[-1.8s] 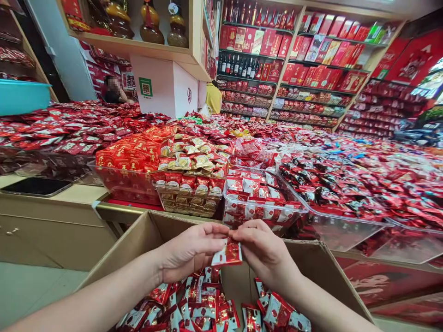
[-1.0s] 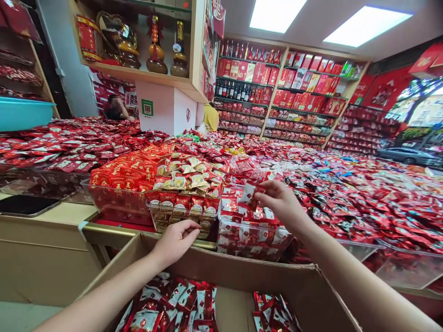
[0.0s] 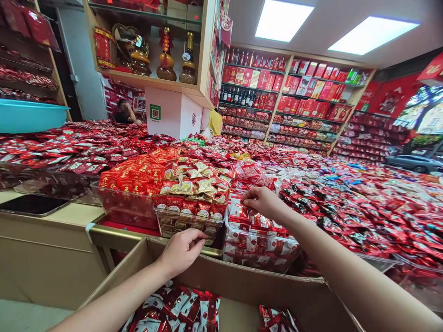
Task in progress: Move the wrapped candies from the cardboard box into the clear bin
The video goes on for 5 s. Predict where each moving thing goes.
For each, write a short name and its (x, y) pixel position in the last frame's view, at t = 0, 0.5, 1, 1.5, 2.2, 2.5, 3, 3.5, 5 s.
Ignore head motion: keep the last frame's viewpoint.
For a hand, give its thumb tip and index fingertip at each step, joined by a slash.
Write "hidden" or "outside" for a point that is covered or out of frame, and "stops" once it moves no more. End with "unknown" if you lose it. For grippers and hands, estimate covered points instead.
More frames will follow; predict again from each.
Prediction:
red and white wrapped candy: hidden hidden hidden hidden (242, 276) (240, 279) (242, 296) (288, 197) hidden
red and white wrapped candy: hidden hidden hidden hidden (214, 312) (200, 318) (216, 316) (201, 264) (230, 278)
left hand: (203, 241)/(207, 240) (204, 240)/(208, 240) (207, 246)/(211, 244) (209, 248)/(212, 247) (216, 321)/(231, 277) (224, 281)/(240, 315) (236, 302)/(229, 262) (213, 240)/(215, 237) (230, 249)/(231, 237)
right hand: (243, 206)/(242, 206) (246, 203)/(242, 205) outside outside (256, 272)/(257, 274) (254, 279)/(256, 275) (247, 303)/(247, 276) (295, 198)/(286, 195) (241, 283)/(237, 274)

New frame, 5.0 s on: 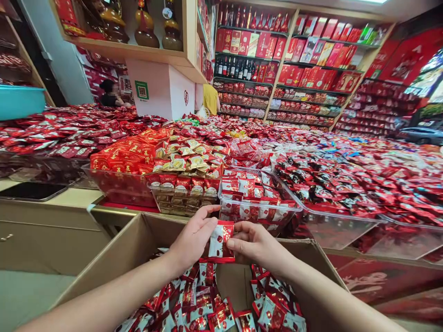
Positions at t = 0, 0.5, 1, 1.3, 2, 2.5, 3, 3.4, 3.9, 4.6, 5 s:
red and white wrapped candy: (221, 242) (227, 240) (220, 264) (235, 235) (232, 231) (246, 183) (246, 189) (246, 190) (244, 189) (247, 188) (248, 190)
left hand: (220, 217)/(222, 208) (224, 229)/(236, 233) (219, 225)/(244, 255) (224, 232)/(237, 244) (225, 238)/(226, 216) (199, 220)/(208, 219) stops
right hand: (230, 245)/(228, 239) (228, 257)/(232, 250) (233, 251)/(236, 251) (249, 230)/(251, 232) (244, 234)/(248, 215) (251, 179)/(243, 176) (249, 182)/(245, 184) (244, 183)/(247, 187) (244, 180)/(250, 185) (248, 179)/(251, 184) (246, 184)/(249, 185)

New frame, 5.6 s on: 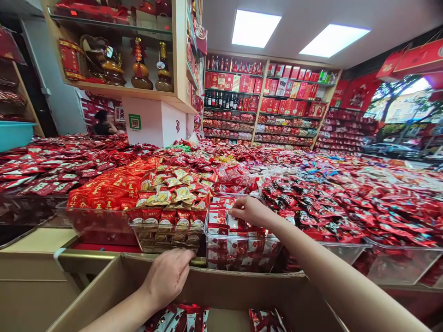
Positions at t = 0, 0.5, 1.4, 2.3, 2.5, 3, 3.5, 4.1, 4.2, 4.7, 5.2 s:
red and white wrapped candy: hidden hidden hidden (213, 310) (208, 315) (207, 331) (255, 210) (248, 220) stops
left hand: (188, 262)/(194, 261) (186, 261)/(194, 257) (198, 269)/(200, 257) (205, 293)/(217, 309) (204, 294)/(214, 292) outside/(214, 286) (187, 263)/(194, 259) (188, 258)/(195, 259) stops
right hand: (231, 212)/(236, 217) (236, 214)/(234, 213) outside (228, 306)/(233, 311) (228, 329)/(222, 326) outside/(215, 320) (258, 214)/(261, 210) (251, 218)/(253, 217) (250, 219)/(252, 218) (244, 219)/(245, 215) (249, 214)/(243, 214)

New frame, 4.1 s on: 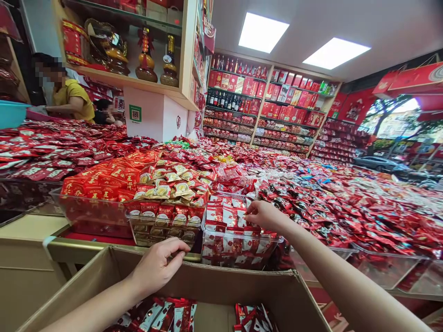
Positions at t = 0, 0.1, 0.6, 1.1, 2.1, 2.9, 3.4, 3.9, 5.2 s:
left hand: (184, 253)/(190, 254) (184, 253)/(190, 255) (184, 253)/(190, 254) (184, 253)/(191, 254) (183, 253)/(190, 256) (191, 256)/(197, 253) (192, 258)/(198, 256) (192, 259)/(198, 258) outside/(185, 331)
right hand: (247, 218)/(249, 217) (246, 218)/(247, 217) (240, 218)/(241, 214) (245, 213)/(239, 213) (245, 213)/(244, 216) (259, 290)/(260, 290) outside outside outside

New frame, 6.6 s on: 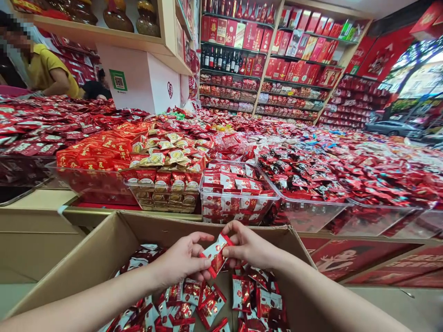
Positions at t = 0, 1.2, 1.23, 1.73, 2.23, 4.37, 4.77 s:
red and white wrapped candy: (217, 255) (214, 264) (214, 265) (252, 167) (249, 169) hidden hidden
red and white wrapped candy: hidden hidden hidden hidden hidden (201, 281) (206, 256)
left hand: (214, 261)/(214, 242) (216, 258)/(217, 248) (216, 259)/(217, 248) (212, 278)/(216, 275) (205, 281)/(211, 280) unknown
right hand: (222, 253)/(226, 237) (219, 250)/(221, 255) (219, 251)/(221, 255) (263, 161)/(257, 161) (255, 178)/(251, 179) (209, 281)/(206, 286) (214, 241)/(218, 248)

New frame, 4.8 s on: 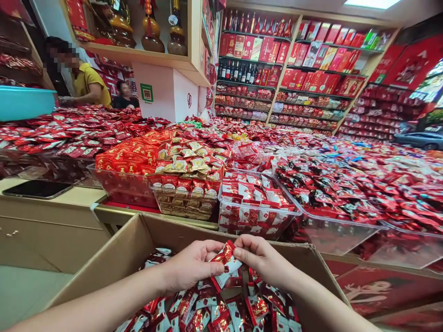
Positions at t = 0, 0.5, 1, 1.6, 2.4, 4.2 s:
red and white wrapped candy: (226, 265) (225, 261) (228, 276) (271, 183) (261, 192) hidden
left hand: (229, 267)/(237, 256) (223, 260)/(227, 238) (227, 261)/(225, 236) (210, 226)/(209, 229) (206, 229)/(206, 232) (196, 273)/(206, 265)
right hand: (234, 250)/(237, 258) (234, 251)/(234, 249) (231, 267)/(236, 264) (274, 182)/(273, 171) (265, 189)/(260, 193) unknown

